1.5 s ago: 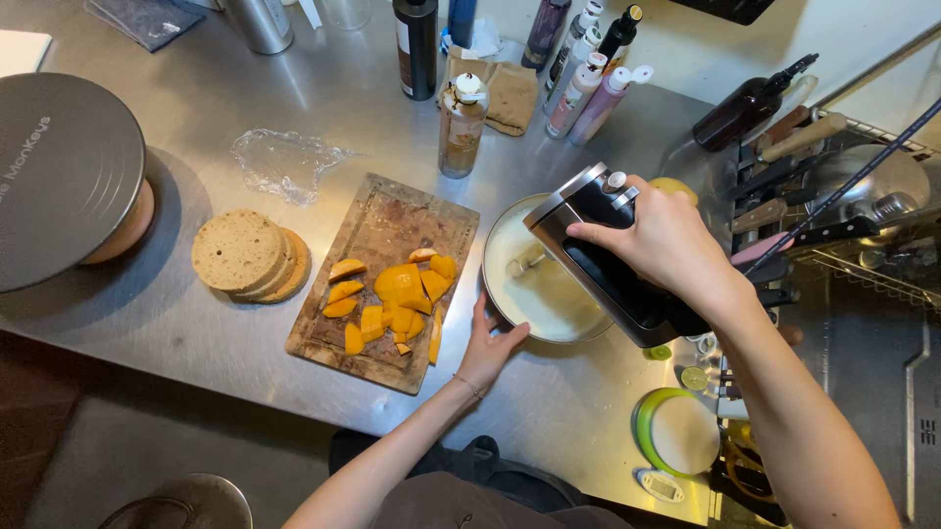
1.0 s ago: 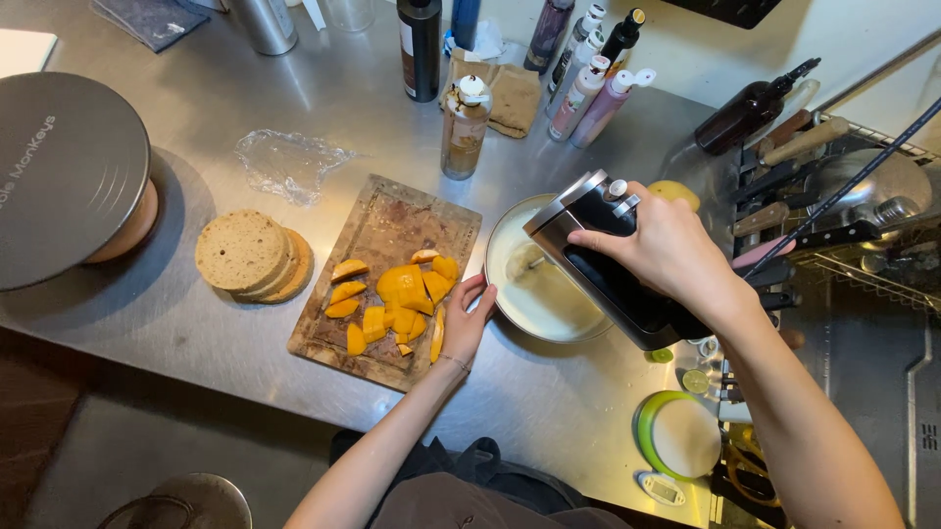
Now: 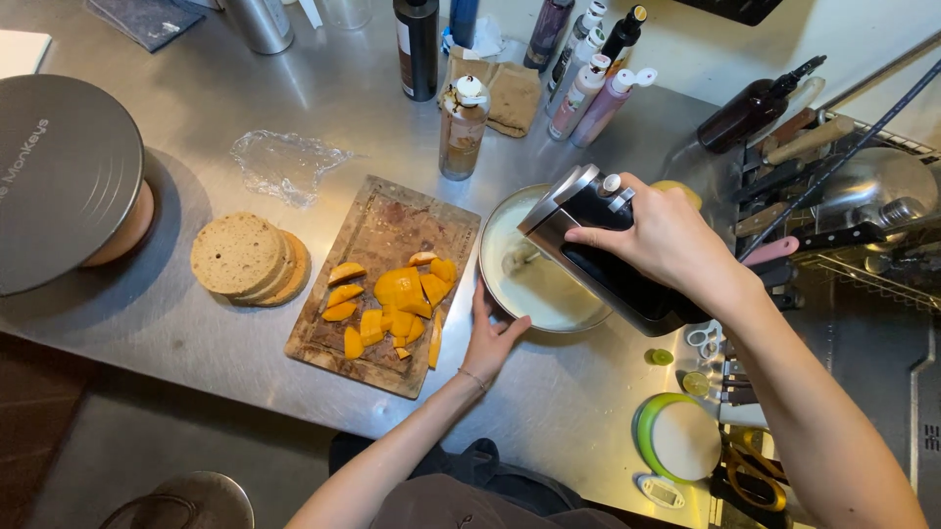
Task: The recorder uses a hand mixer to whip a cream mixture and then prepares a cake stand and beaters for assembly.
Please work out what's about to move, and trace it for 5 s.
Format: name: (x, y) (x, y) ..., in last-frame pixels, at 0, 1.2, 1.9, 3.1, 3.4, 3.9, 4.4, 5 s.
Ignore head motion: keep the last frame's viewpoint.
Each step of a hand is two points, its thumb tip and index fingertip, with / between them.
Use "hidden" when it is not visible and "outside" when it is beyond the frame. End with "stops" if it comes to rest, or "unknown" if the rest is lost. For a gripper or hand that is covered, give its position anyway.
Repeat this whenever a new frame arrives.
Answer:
black and silver hand mixer: (612, 253) (602, 272) (648, 300) (653, 278) (664, 270) (673, 283) (664, 283) (672, 310)
metal mixing bowl of cream: (551, 259) (558, 277) (561, 285) (573, 280) (575, 279) (573, 298) stops
left hand: (528, 320)/(477, 277) (511, 299)/(495, 244) (502, 314)/(486, 273) (544, 338)/(507, 312) (545, 337)/(503, 309) (555, 359)/(506, 332) (541, 356)/(502, 314) (530, 340)/(505, 312)
right hand: (573, 236)/(612, 203) (567, 259)/(594, 213) (604, 265)/(646, 241) (615, 242)/(666, 210) (622, 247)/(658, 202) (635, 265)/(661, 219) (628, 265)/(654, 218) (636, 297)/(661, 242)

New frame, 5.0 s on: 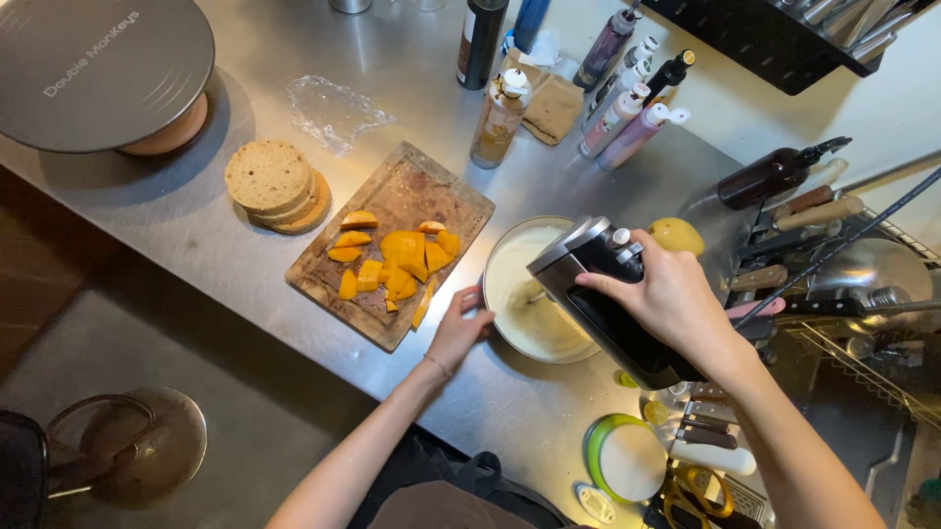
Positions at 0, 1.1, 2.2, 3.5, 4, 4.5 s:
black and silver hand mixer: (613, 301) (647, 297) (638, 291) (603, 268) (615, 288) (628, 309)
left hand: (493, 318)/(479, 288) (499, 301)/(489, 279) (521, 322)/(493, 297) (502, 318)/(488, 273) (503, 311)/(491, 283) (501, 297)/(491, 263)
right hand: (583, 279)/(622, 239) (618, 260)/(662, 223) (609, 253)/(657, 228) (578, 254)/(609, 208) (594, 278)/(620, 230) (604, 295)/(643, 249)

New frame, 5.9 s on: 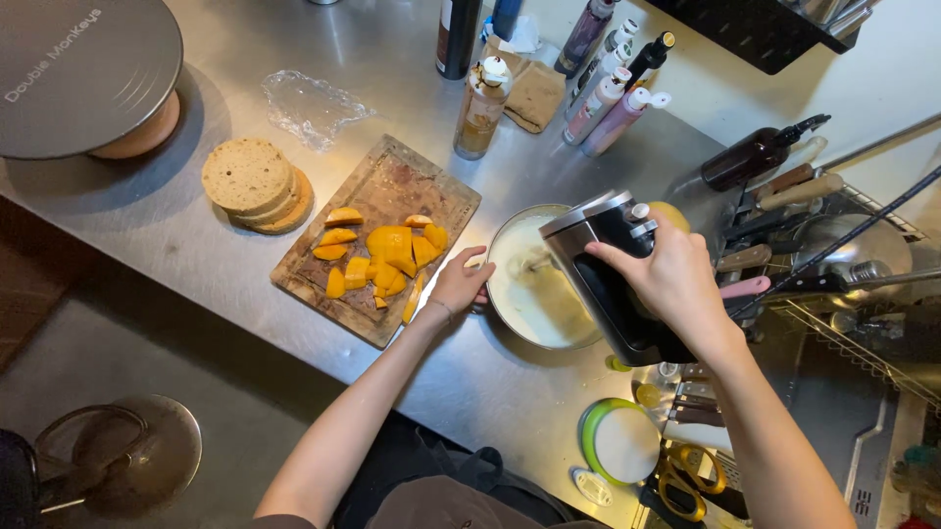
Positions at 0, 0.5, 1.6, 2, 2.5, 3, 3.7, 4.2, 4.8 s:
black and silver hand mixer: (619, 279) (616, 275) (638, 266) (639, 263) (624, 262) (622, 254) (641, 271) (623, 264) (609, 254)
metal mixing bowl of cream: (554, 276) (549, 278) (576, 258) (576, 257) (561, 256) (561, 245) (561, 245) (562, 247) (554, 238)
left hand: (493, 271)/(486, 251) (494, 298)/(478, 289) (519, 296)/(499, 284) (528, 296)/(500, 280) (510, 279)/(487, 259) (488, 273)/(467, 261) (497, 274)/(476, 259) (521, 305)/(493, 283) (490, 269)/(468, 252)
right hand: (593, 246)/(638, 213) (590, 241)/(635, 220) (618, 226)/(653, 215) (620, 220)/(653, 210) (608, 219)/(642, 211) (602, 211)/(640, 203) (618, 226)/(662, 220) (606, 217)/(639, 210) (592, 207)/(628, 204)

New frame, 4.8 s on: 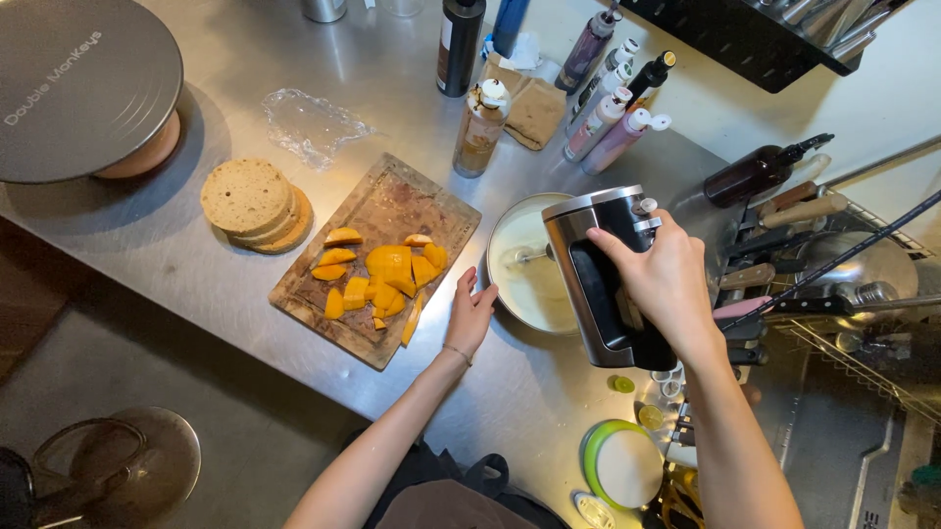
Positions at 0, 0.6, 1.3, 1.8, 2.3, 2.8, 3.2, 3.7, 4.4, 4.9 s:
black and silver hand mixer: (612, 278) (605, 269) (596, 266) (597, 262) (599, 252) (617, 265) (623, 289) (596, 271) (601, 269) (613, 270)
metal mixing bowl of cream: (556, 263) (538, 249) (538, 249) (538, 249) (538, 249) (538, 249) (538, 249) (529, 278) (526, 285) (539, 290)
left hand: (493, 286)/(471, 268) (482, 284)/(459, 268) (478, 285)/(456, 268) (478, 286)/(454, 268) (478, 285)/(454, 267) (482, 285)/(459, 266) (479, 285)/(456, 267) (459, 281)/(451, 269) (460, 286)/(456, 275) (482, 309)/(469, 296)
right hand: (595, 232)/(631, 227) (588, 222)/(625, 220) (580, 220)/(617, 217) (581, 216)/(619, 210) (581, 204)/(623, 200) (597, 217)/(642, 215) (605, 242)/(643, 239) (580, 224)/(617, 218) (586, 218)/(624, 223) (600, 218)/(642, 221)

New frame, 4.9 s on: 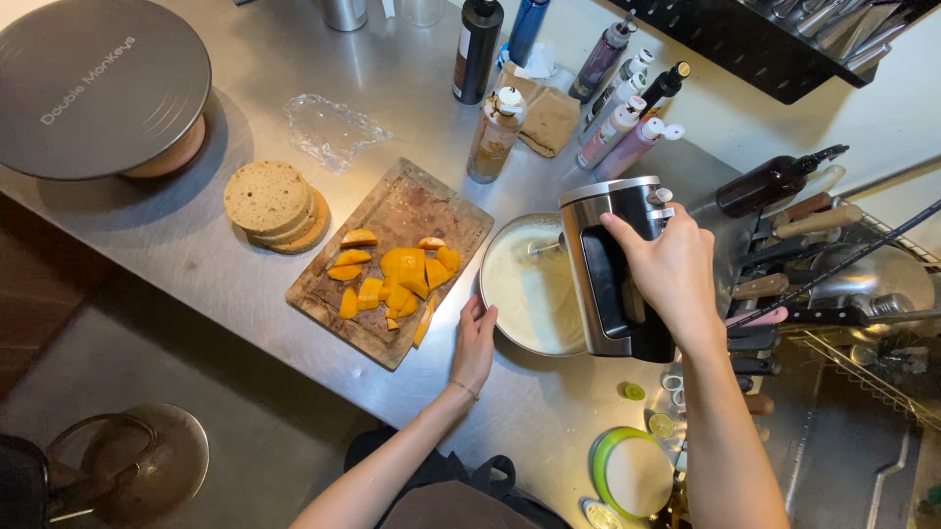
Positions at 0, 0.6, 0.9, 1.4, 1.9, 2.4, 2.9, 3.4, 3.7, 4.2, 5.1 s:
black and silver hand mixer: (620, 267) (636, 274) (637, 273) (631, 265) (640, 269) (650, 301) (638, 313) (621, 301) (622, 295) (625, 285) (621, 284)
metal mixing bowl of cream: (548, 285) (565, 286) (567, 285) (568, 276) (568, 276) (568, 276) (568, 276) (561, 311) (559, 308) (564, 294) (559, 293)
left hand: (490, 310)/(477, 297) (501, 285)/(482, 269) (513, 328)/(488, 306) (497, 335)/(475, 314) (501, 341)/(481, 320) (508, 345)/(490, 325) (510, 344)/(492, 323) (489, 348)/(479, 321) (491, 357)/(482, 327) (533, 379)/(534, 370) (497, 329)/(489, 317)
right hand: (607, 217)/(648, 220) (624, 221)/(663, 225) (627, 220)/(665, 225) (618, 212)/(664, 221) (620, 221)/(666, 230) (626, 254)/(673, 254) (615, 270)/(655, 246) (603, 261)/(651, 250) (600, 250)/(643, 243) (602, 236)/(654, 230) (604, 239)/(641, 234)

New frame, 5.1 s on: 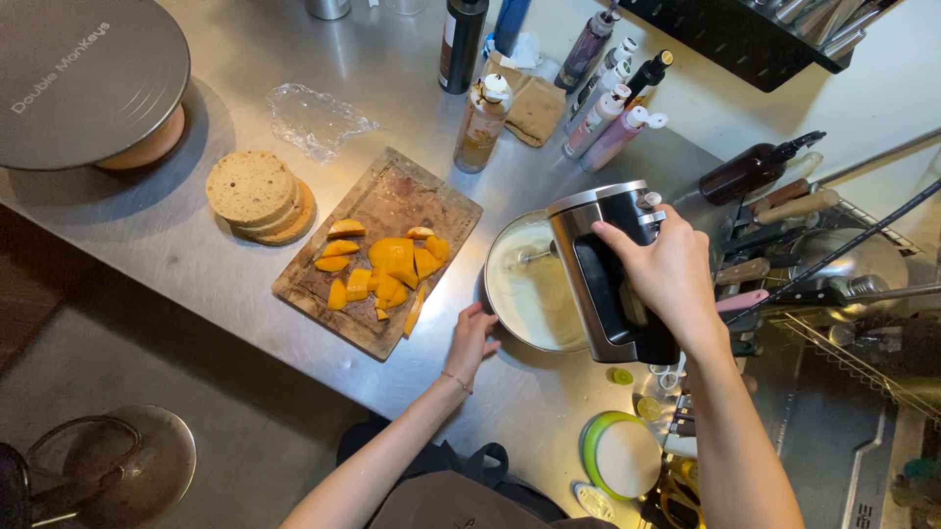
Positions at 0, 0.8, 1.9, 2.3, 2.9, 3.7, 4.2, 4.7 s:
black and silver hand mixer: (615, 272) (632, 263) (649, 285) (625, 278) (656, 293) (646, 304) (633, 306) (623, 298)
left hand: (491, 318)/(482, 307) (492, 305)/(474, 289) (527, 343)/(507, 327) (499, 321)/(480, 307) (498, 340)/(486, 327) (502, 340)/(489, 329) (500, 339)/(487, 328) (494, 337)/(482, 327)
right hand: (599, 226)/(635, 221) (611, 215)/(658, 219) (631, 243)/(671, 236) (609, 235)/(647, 225) (634, 246)/(680, 247) (624, 259)/(656, 241) (611, 261)/(647, 237) (605, 253)/(647, 226)

